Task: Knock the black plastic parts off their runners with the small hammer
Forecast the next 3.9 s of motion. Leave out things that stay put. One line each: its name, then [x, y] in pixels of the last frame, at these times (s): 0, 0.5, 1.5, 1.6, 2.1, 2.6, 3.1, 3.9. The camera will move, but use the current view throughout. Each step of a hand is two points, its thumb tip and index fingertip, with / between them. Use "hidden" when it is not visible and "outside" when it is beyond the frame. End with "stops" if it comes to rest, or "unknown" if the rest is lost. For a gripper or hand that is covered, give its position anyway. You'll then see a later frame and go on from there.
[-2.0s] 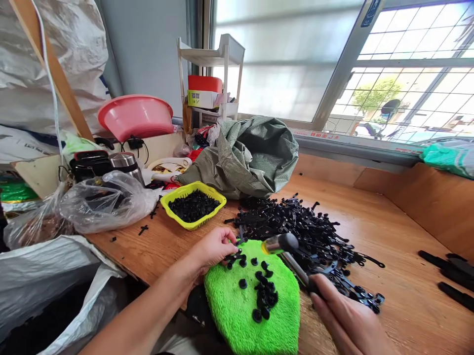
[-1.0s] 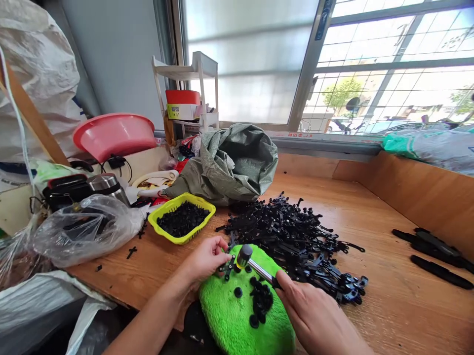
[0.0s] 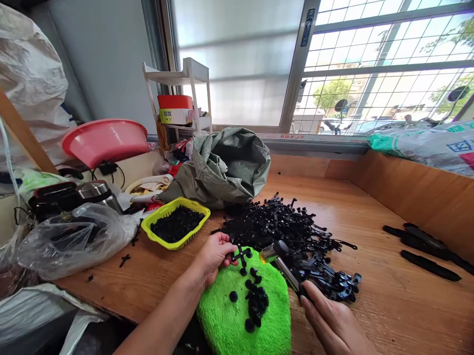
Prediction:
small hammer with yellow and black tips: [289, 274] [281, 268] [277, 271] [297, 273] [289, 284] [281, 295] [262, 290] [271, 287]
black plastic runner with round parts: [238, 254] [238, 257] [233, 255] [216, 261] [215, 304] [214, 307] [214, 303] [218, 301]
left hand: [238, 248]/[231, 242] [239, 250]/[232, 243] [234, 243]/[229, 240] [225, 243]/[225, 244] [224, 288]/[227, 289] [222, 294]/[228, 292] [222, 294]/[229, 292] [222, 292]/[229, 296]
right hand: [308, 305]/[297, 295] [293, 295]/[286, 290] [292, 290]/[289, 299] [308, 300]/[297, 296] unknown

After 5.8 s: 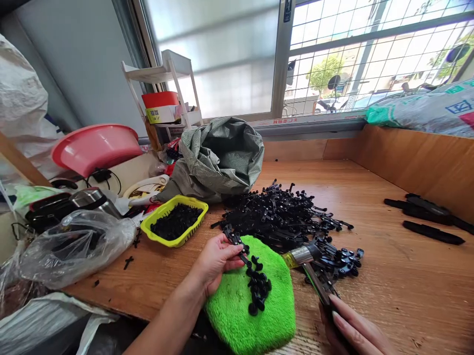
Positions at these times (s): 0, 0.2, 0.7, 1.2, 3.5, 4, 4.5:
small hammer with yellow and black tips: hidden hidden hidden [302, 271] [323, 305] [412, 322] outside

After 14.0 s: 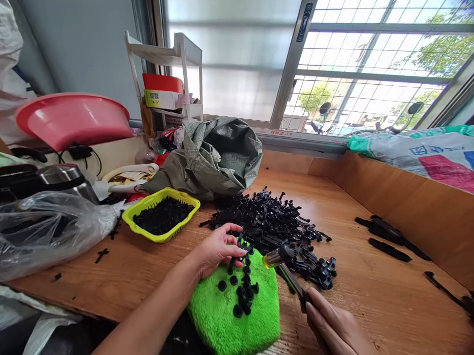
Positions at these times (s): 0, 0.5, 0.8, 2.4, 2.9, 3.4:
small hammer with yellow and black tips: [293, 281] [283, 275] [290, 267] hidden hidden [269, 285]
left hand: [249, 254]/[243, 233] [248, 256]/[243, 235] [247, 256]/[242, 234] [241, 251]/[230, 231] stops
right hand: [312, 320]/[297, 307] [305, 307]/[292, 301] [302, 295]/[294, 294] unknown

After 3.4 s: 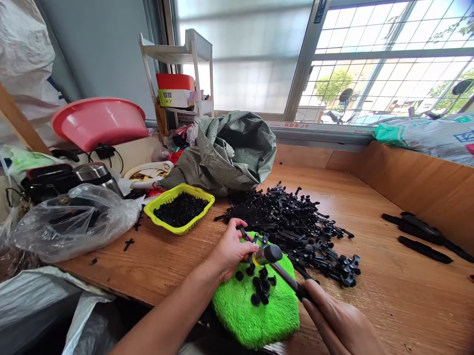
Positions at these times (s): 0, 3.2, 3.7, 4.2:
small hammer with yellow and black tips: [287, 277] hidden hidden [305, 280]
black plastic runner with round parts: [252, 243] [231, 286] [233, 281] [236, 281]
left hand: [261, 246]/[247, 227] [241, 267]/[248, 267] stops

